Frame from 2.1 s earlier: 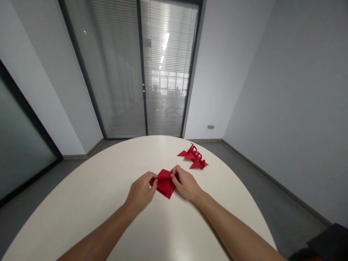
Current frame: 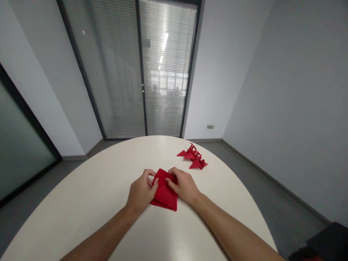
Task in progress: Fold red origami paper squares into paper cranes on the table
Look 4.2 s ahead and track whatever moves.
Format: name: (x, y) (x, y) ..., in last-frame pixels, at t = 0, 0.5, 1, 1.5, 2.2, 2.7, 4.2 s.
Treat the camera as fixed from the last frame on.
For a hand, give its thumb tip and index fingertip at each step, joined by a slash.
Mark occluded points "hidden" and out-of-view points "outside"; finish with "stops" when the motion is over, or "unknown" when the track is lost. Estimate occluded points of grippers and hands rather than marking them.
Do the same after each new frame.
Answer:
left hand: (155, 179)/(154, 177) (152, 181)/(157, 176) (155, 179)/(159, 172) (158, 183)/(161, 180) (156, 181)/(158, 182) (155, 184)/(155, 175) (157, 185)/(162, 181)
right hand: (169, 179)/(168, 177) (171, 178)/(170, 176) (173, 175)/(172, 170) (171, 176)/(168, 176) (162, 192)/(165, 167) (165, 189)/(166, 166) (170, 186)/(162, 181)

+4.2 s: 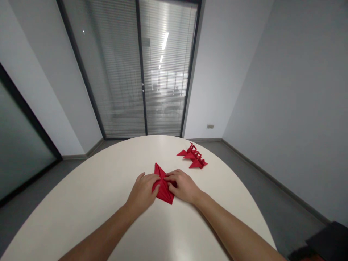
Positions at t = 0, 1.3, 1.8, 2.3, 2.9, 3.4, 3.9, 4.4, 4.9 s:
partly folded red origami paper: (164, 185) (164, 185) (166, 184) (167, 185) (166, 183) (164, 179) (163, 178) (164, 175) (164, 174)
left hand: (157, 184)/(162, 180) (164, 194)/(165, 178) (164, 195)/(169, 182) (163, 195)/(168, 189) (160, 192)/(167, 190) (162, 190)/(165, 182) (162, 190)/(165, 184) (158, 185)/(162, 183) (155, 175)/(157, 175)
right hand: (170, 185)/(162, 180) (169, 200)/(163, 180) (171, 184)/(166, 179) (171, 180)/(168, 168) (172, 178)/(168, 175) (168, 189)/(163, 176) (169, 184)/(166, 187) (169, 180)/(167, 179) (172, 175)/(170, 173)

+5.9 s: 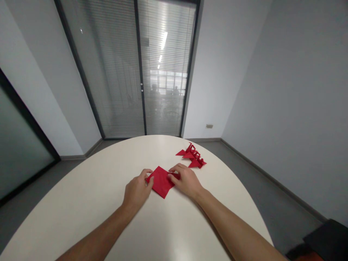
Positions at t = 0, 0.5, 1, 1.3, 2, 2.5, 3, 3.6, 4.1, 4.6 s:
left hand: (151, 177)/(151, 173) (153, 185)/(163, 179) (159, 188)/(162, 180) (159, 187)/(161, 181) (160, 189)/(162, 185) (158, 184)/(159, 187) (155, 184)/(161, 179) (160, 186)/(164, 184) (158, 188)/(166, 183) (158, 190)/(164, 184)
right hand: (171, 175)/(169, 173) (170, 178)/(167, 179) (165, 189)/(164, 178) (165, 190)/(163, 180) (167, 185)/(167, 186) (169, 182)/(165, 181) (171, 181)/(165, 174) (168, 181)/(162, 179) (166, 187)/(162, 175) (174, 185)/(162, 176)

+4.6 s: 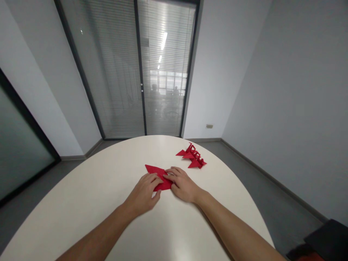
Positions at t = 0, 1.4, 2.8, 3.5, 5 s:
left hand: (158, 190)/(164, 185) (154, 182)/(158, 181) (159, 188)/(163, 181) (161, 190)/(163, 182) (159, 186)/(162, 173)
right hand: (174, 185)/(163, 176) (170, 184)/(163, 179) (168, 184)/(162, 181) (167, 192)/(160, 178) (173, 182)/(168, 181)

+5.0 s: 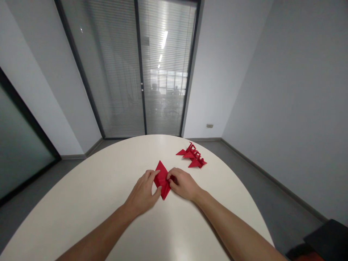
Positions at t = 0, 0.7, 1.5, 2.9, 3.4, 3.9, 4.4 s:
partly folded red origami paper: (162, 179) (164, 180) (165, 183) stops
left hand: (159, 186)/(162, 173) (158, 181)/(160, 174) (153, 179)/(154, 181) (156, 176)/(160, 174) (157, 177)/(159, 181) (158, 180)/(158, 179) (156, 182)/(157, 183)
right hand: (173, 182)/(168, 180) (173, 175)/(171, 174) (171, 178)/(171, 173) (172, 177)/(168, 169) (173, 176)/(171, 170) (172, 175)/(170, 169) (164, 186)/(166, 168)

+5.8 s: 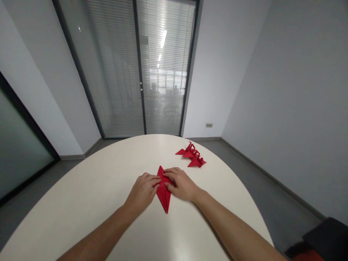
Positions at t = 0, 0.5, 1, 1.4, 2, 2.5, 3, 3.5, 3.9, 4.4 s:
partly folded red origami paper: (164, 188) (164, 189) (164, 189) (165, 189) (161, 183) (161, 182) (163, 182) (161, 178) stops
left hand: (158, 185)/(164, 182) (160, 190)/(168, 185) (159, 192)/(169, 187) (159, 192)/(169, 189) (156, 185)/(163, 183) (160, 188)/(165, 186) (162, 192)/(166, 189) (162, 193)/(167, 183) (159, 192)/(166, 189) (155, 189)/(158, 195)
right hand: (167, 184)/(161, 176) (168, 185)/(164, 179) (169, 184)/(162, 173) (170, 180)/(167, 168) (169, 186)/(162, 180) (169, 180)/(166, 180) (170, 179)/(167, 177) (168, 184)/(162, 172) stops

